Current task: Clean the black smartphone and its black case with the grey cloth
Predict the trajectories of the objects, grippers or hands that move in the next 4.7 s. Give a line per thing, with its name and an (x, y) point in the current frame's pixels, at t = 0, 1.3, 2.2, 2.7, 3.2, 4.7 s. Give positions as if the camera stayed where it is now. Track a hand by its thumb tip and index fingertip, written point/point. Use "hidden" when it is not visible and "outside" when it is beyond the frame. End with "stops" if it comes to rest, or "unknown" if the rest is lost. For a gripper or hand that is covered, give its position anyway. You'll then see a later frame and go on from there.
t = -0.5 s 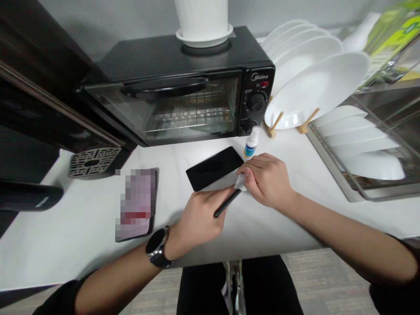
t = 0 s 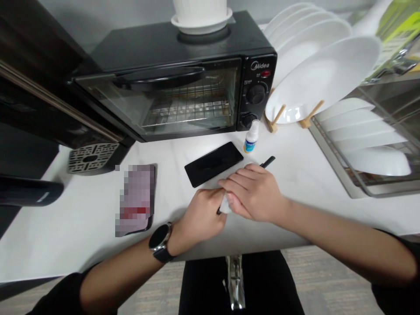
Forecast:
black phone case: (245, 186) (238, 184) (236, 180) (236, 179) (243, 176) (234, 184)
grey cloth: (226, 204) (241, 178) (216, 211) (234, 181) (222, 203) hidden
left hand: (220, 204)/(226, 210) (233, 192)/(235, 184) unknown
right hand: (225, 193)/(221, 186) (243, 176)/(223, 166) (215, 201)/(200, 187) (230, 178)/(221, 172) (222, 191)/(216, 181) unknown

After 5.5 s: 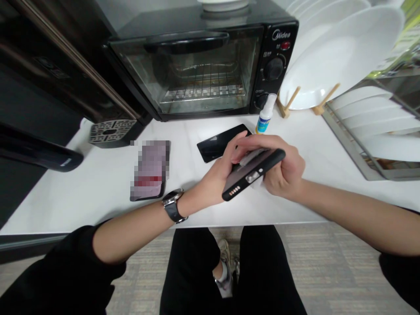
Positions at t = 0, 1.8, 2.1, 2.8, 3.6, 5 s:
black phone case: (252, 171) hidden hidden hidden (230, 147) (230, 152)
grey cloth: hidden (238, 151) (230, 167) (230, 164) (235, 148) hidden
right hand: (270, 163)/(237, 148) (238, 125)/(220, 140) (236, 127)/(220, 141) (232, 129)/(216, 140) (230, 132)/(217, 132) (219, 140)/(211, 133)

